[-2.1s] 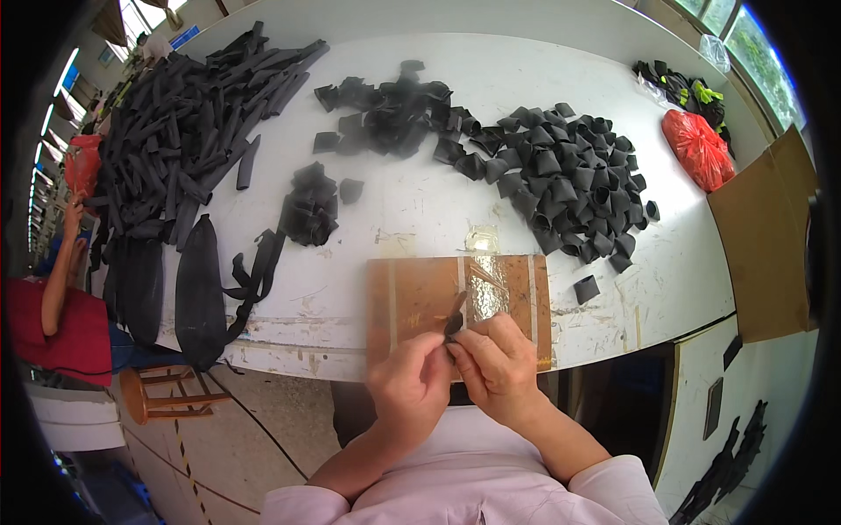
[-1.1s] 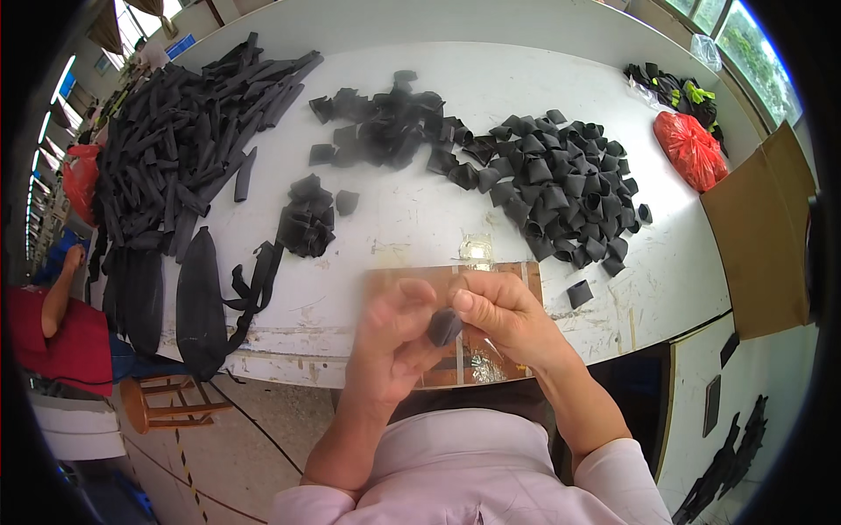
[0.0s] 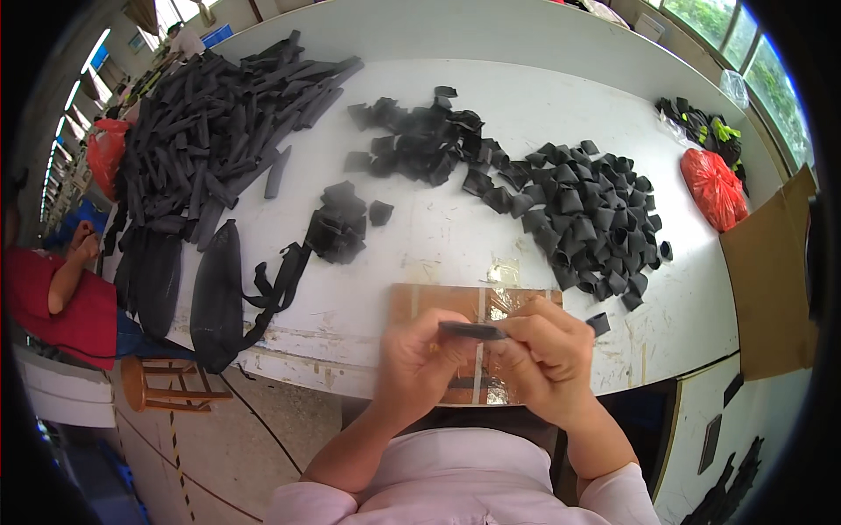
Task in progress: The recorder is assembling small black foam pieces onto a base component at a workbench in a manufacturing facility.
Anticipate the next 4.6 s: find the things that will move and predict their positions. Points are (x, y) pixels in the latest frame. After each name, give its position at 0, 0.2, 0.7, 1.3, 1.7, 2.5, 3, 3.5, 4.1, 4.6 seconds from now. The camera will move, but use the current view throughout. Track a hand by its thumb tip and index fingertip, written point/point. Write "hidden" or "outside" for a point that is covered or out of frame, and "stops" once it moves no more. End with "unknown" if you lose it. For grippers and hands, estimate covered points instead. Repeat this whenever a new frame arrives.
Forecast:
small black fabric sleeve: (472, 331) (649, 158) hidden hidden hidden hidden hidden hidden hidden hidden
small black fabric sleeve: (380, 213) (380, 213) (399, 261) (473, 378) (469, 382) (450, 361) (468, 368) (470, 336) (446, 334) (656, 193)
brown stick tool: (483, 337) (484, 341) (481, 358) (481, 345) (475, 336) (473, 335) (482, 338) hidden hidden (479, 341)
left hand: (469, 331)/(469, 331) (422, 253)/(415, 245) (392, 267)/(397, 266) (455, 384)/(457, 378) (455, 387)/(452, 386) (447, 374)/(444, 367) (454, 359)/(450, 347) (476, 327)/(460, 279) (432, 344)/(438, 327) (435, 274)/(430, 264)
right hand: (496, 342)/(498, 332) (625, 223)/(591, 219) (468, 377)/(468, 377) (483, 372)/(470, 379) (485, 384)/(500, 369) (471, 374)/(470, 361) (494, 364)/(487, 380) (498, 317)/(504, 308) (486, 345)/(496, 339) (631, 218)/(607, 212)

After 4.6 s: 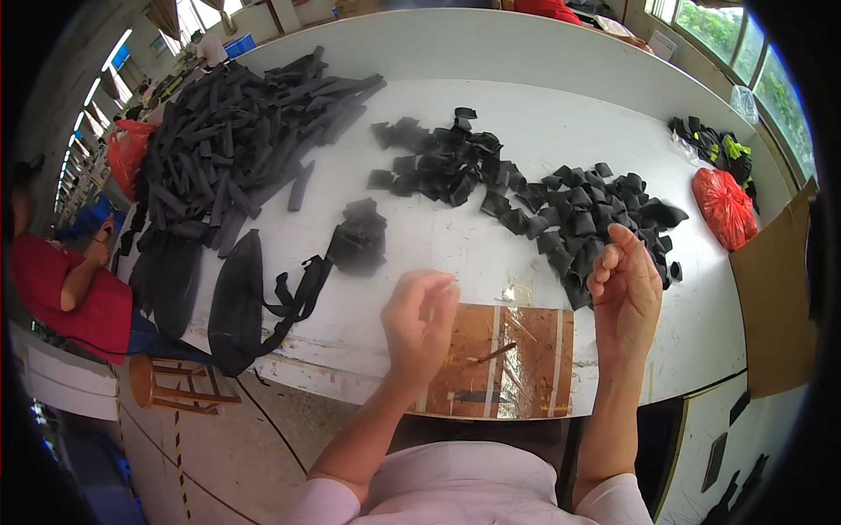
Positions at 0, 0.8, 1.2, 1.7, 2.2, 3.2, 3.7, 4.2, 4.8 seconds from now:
small black fabric sleeve: (664, 214) (699, 241) stops
small black fabric sleeve: hidden hidden hidden (434, 357) (473, 381) (488, 381) (488, 350) (491, 336) (478, 347)
bunch of black fabric pieces: (357, 239) (371, 285) (389, 321) (395, 336) stops
brown stick tool: (493, 354) (491, 365) (488, 359) (471, 391) (488, 355) (500, 353) hidden hidden hidden
left hand: (453, 291)/(449, 281) (386, 287)/(397, 273) (418, 324)/(410, 307) (422, 329)/(421, 327) (465, 379)/(459, 376) (470, 376)/(470, 365) (462, 345)/(471, 325) (471, 329)/(478, 322) (463, 352)/(458, 344)
right hand: (637, 239)/(615, 234) (514, 341)/(516, 344) (514, 341)/(517, 344) (480, 387)/(486, 384) (475, 393)/(485, 388) (515, 375)/(510, 387) (501, 329)/(491, 352) (485, 376)/(520, 330) (507, 352)/(504, 338)

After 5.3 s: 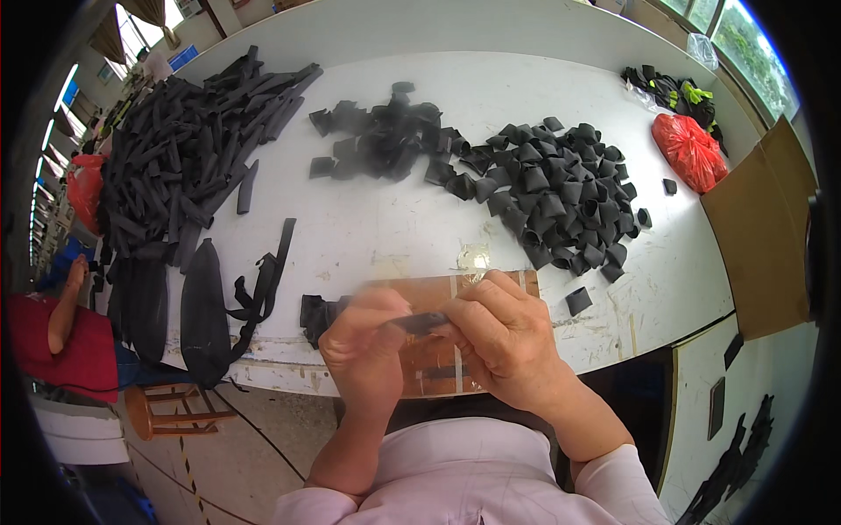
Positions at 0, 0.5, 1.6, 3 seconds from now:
small black fabric sleeve: (419, 323) (572, 202) hidden hidden
left hand: (403, 330)/(399, 325) (381, 304)/(370, 299) (421, 352)/(415, 354) (407, 329)/(401, 321)
right hand: (450, 324)/(450, 308) (541, 250)/(528, 262) (441, 359)/(444, 352) (459, 311)/(456, 343)

